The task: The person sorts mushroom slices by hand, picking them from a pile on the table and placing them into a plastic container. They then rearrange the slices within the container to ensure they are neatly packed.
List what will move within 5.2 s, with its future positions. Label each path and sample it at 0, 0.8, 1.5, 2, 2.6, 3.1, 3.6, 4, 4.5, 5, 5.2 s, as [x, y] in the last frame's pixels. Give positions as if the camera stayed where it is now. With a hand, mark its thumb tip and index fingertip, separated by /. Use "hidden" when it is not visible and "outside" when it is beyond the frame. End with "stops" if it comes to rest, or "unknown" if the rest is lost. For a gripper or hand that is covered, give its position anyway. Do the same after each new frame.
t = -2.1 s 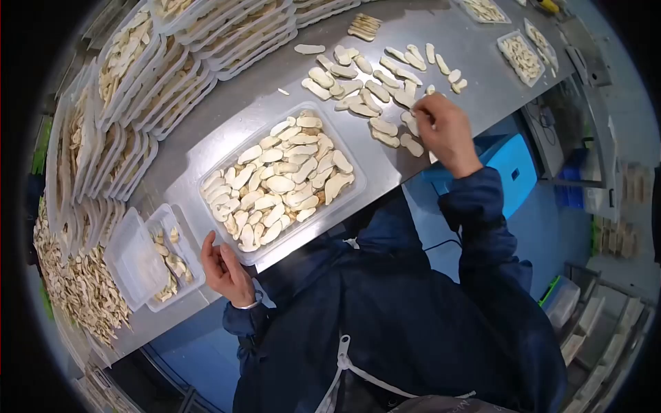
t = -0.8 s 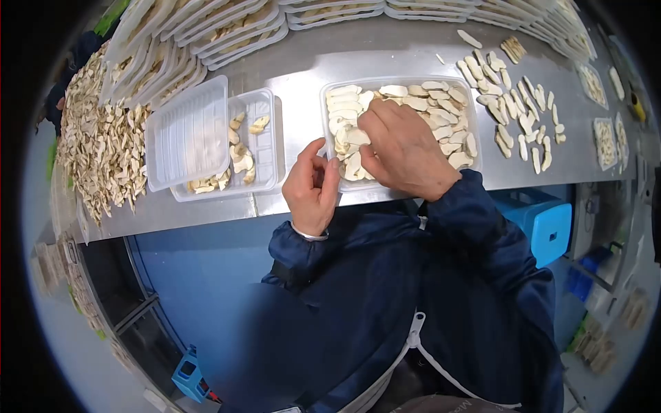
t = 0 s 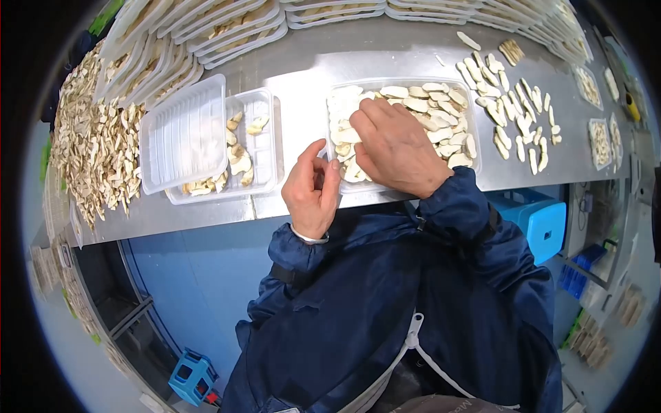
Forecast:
long cream mushroom slice: [491, 76] [491, 76] [491, 76] [491, 73] [475, 95] [349, 145] [343, 145] hidden hidden hidden hidden
right hand: [366, 143]/[366, 133] [524, 109]/[523, 105] [501, 85]/[504, 80] [495, 84]/[501, 77] [483, 106]/[491, 92] [371, 150]/[368, 141] [363, 153]/[361, 142] [484, 100]/[486, 88] [544, 119]/[544, 118] [515, 136]/[515, 130] [446, 202]/[448, 194]

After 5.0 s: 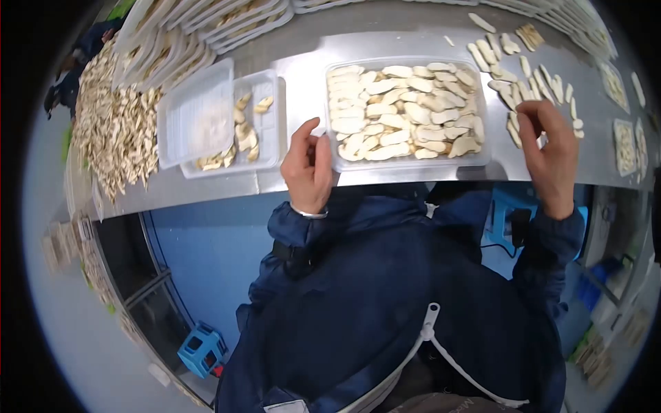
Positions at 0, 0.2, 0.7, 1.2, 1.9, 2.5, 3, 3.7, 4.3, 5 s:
left hand: [322, 139]/[316, 121] [316, 140]/[309, 121] [314, 152]/[306, 121] [312, 149]/[319, 114] [229, 123]/[233, 102] [287, 127]/[283, 107] [252, 127]/[265, 109] [156, 156]/[152, 134] [163, 142]/[168, 121] [179, 105]/[187, 86]
right hand: [523, 119]/[523, 113] [439, 184]/[440, 175] [323, 266]/[303, 220] [327, 263]/[309, 217] [291, 246]/[289, 240] [300, 282]/[255, 253] [306, 241]/[288, 227] [299, 255]/[271, 224] [288, 257]/[277, 242] [290, 226]/[282, 213]

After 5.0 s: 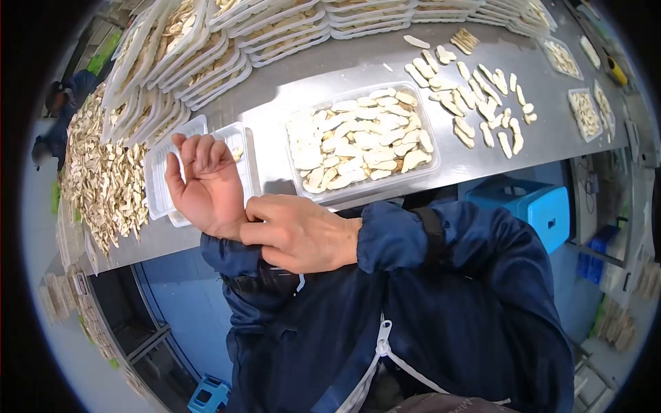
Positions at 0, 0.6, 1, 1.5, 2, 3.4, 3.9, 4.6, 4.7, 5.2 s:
left hand: [166, 157]/[171, 141] [192, 139]/[207, 122] [274, 156]/[336, 151] [403, 256]/[421, 264] [382, 271]/[416, 262] [290, 177]/[280, 158] [295, 177]/[282, 154] [287, 168]/[280, 152] [284, 170]/[276, 155] [277, 178]/[271, 163]
right hand: [265, 252]/[257, 241] [280, 247]/[268, 238] [286, 217]/[277, 217] [305, 234]/[293, 226] [304, 230]/[292, 228] [537, 97]/[534, 98] [502, 99]/[503, 93] [524, 106]/[525, 105] [536, 103]/[535, 100] [515, 72]/[509, 68]

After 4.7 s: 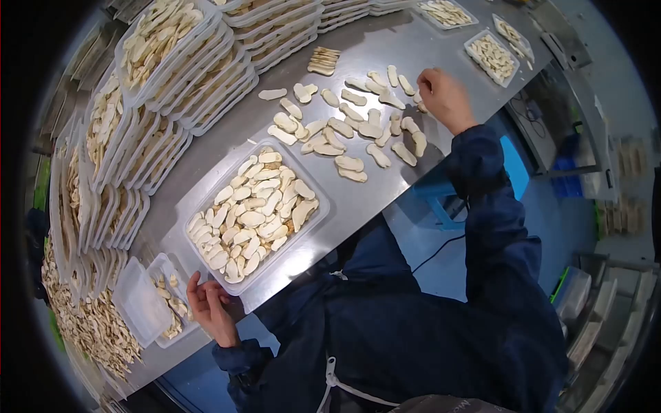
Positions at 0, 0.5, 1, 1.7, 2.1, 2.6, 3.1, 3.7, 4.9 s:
narrow white mushroom slice: [376, 77] [376, 77] [370, 76] [373, 75] [421, 106] [428, 120] [378, 132] [217, 273] hidden
right hand: [422, 87]/[421, 83] [385, 66]/[378, 65] [375, 78]/[381, 74] [376, 75]/[377, 66] [430, 111]/[424, 100] [438, 129]/[441, 122] [391, 141]/[392, 129] [232, 269]/[223, 266] [390, 124]/[395, 117]

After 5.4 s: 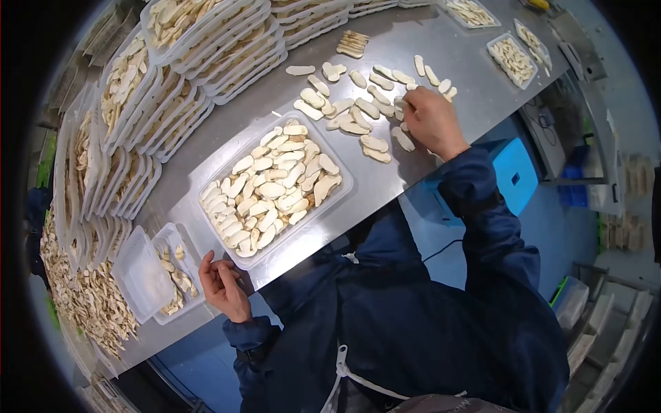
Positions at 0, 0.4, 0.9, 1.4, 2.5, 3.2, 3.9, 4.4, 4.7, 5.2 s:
wide white mushroom slice: [404, 105] [426, 133] [413, 161] [413, 162] [244, 244] [245, 243] [238, 238] stops
right hand: [408, 108]/[408, 102] [429, 137]/[425, 129] [436, 173]/[433, 159] [424, 171]/[424, 157] [250, 252]/[237, 243] [251, 250]/[237, 240] [433, 89]/[434, 87] [409, 99]/[407, 94] [415, 90]/[416, 90] [416, 145]/[421, 137]

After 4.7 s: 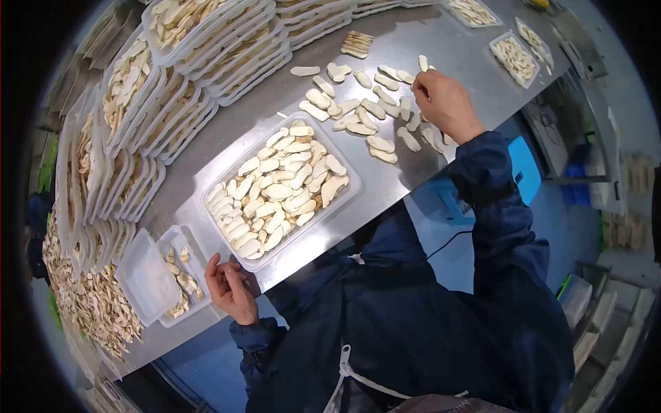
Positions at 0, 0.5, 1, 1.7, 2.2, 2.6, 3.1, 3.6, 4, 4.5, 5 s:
flat cream mushroom slice: [389, 108] [389, 108] [389, 108] [391, 107] [376, 130] [266, 246] [255, 253] stops
right hand: [421, 90]/[422, 90] [422, 146]/[427, 138] [395, 102]/[400, 97] [397, 114]/[401, 105] [382, 144]/[383, 128] [275, 259]/[263, 251] [263, 260]/[249, 254] [359, 174]/[356, 166] [451, 138]/[454, 136] [456, 145]/[461, 141] [439, 149]/[444, 141]

